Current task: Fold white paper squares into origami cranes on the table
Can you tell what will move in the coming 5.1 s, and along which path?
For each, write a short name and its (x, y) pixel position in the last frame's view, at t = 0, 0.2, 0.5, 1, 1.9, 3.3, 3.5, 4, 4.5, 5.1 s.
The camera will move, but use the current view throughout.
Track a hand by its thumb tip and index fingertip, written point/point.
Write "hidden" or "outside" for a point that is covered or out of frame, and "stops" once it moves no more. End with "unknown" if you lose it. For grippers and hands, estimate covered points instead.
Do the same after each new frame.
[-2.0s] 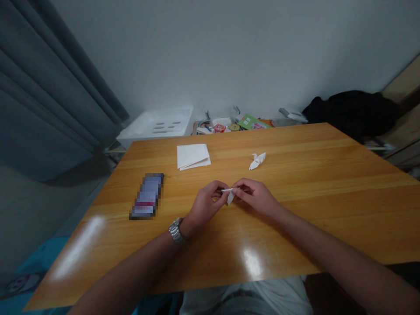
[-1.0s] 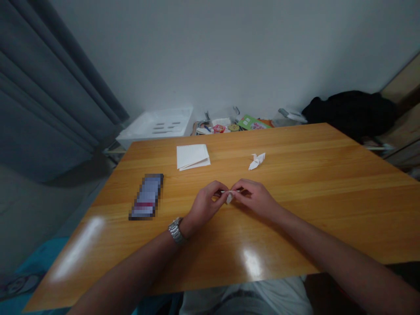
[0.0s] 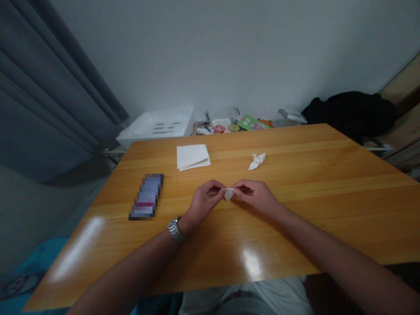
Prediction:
left hand: (227, 190)/(225, 192) (229, 192)/(227, 195) (230, 193)/(228, 195) (226, 190)/(225, 192) (227, 191)/(226, 193) (225, 187)/(224, 190) (225, 188)/(224, 191) (227, 196)/(225, 187) (227, 200)/(227, 193) (227, 200)/(230, 190)

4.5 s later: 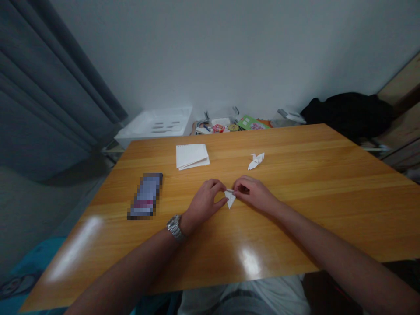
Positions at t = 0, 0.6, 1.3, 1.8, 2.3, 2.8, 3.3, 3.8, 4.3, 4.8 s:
right hand: (234, 192)/(236, 193) (236, 189)/(235, 190) (235, 197)/(231, 190) (236, 198)/(230, 192) (235, 194)/(235, 194) (237, 197)/(234, 200) (237, 205)/(233, 203) (236, 205)/(234, 205) (237, 204)/(235, 206) (236, 200)/(235, 203)

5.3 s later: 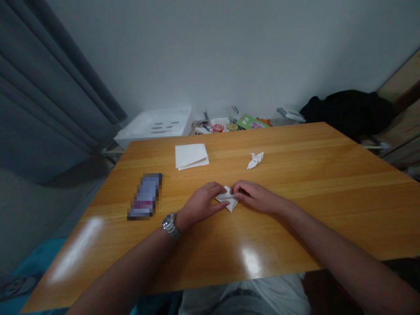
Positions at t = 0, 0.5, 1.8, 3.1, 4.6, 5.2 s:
partly folded white origami paper: (228, 199) (229, 199) (228, 192) stops
left hand: (229, 203)/(228, 195) (223, 199)/(229, 194) (221, 190)/(220, 194) (218, 187)/(216, 183) (222, 186)/(222, 187) (222, 189)/(224, 185)
right hand: (236, 195)/(235, 196) (233, 204)/(228, 195) (230, 190)/(234, 191) (229, 193)/(228, 183) (226, 189)/(223, 187) (231, 188)/(228, 186)

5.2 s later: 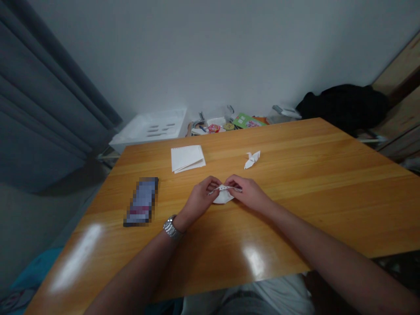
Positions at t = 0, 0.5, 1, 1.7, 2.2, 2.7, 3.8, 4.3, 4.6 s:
partly folded white origami paper: (223, 194) (225, 195) (225, 196) (225, 196) (225, 194) (225, 197) (228, 198) (227, 201) (226, 203)

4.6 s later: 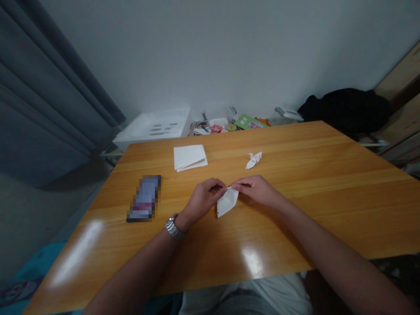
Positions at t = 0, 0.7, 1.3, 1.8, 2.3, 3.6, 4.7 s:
partly folded white origami paper: (227, 201) (227, 203) (226, 205) (228, 198) (226, 198) (232, 196) (231, 192)
left hand: (226, 190)/(226, 192) (227, 192)/(227, 193) (227, 191)/(226, 193) (227, 189)/(226, 190) (226, 189)/(225, 192) (226, 188)/(226, 185) (219, 179)/(216, 179)

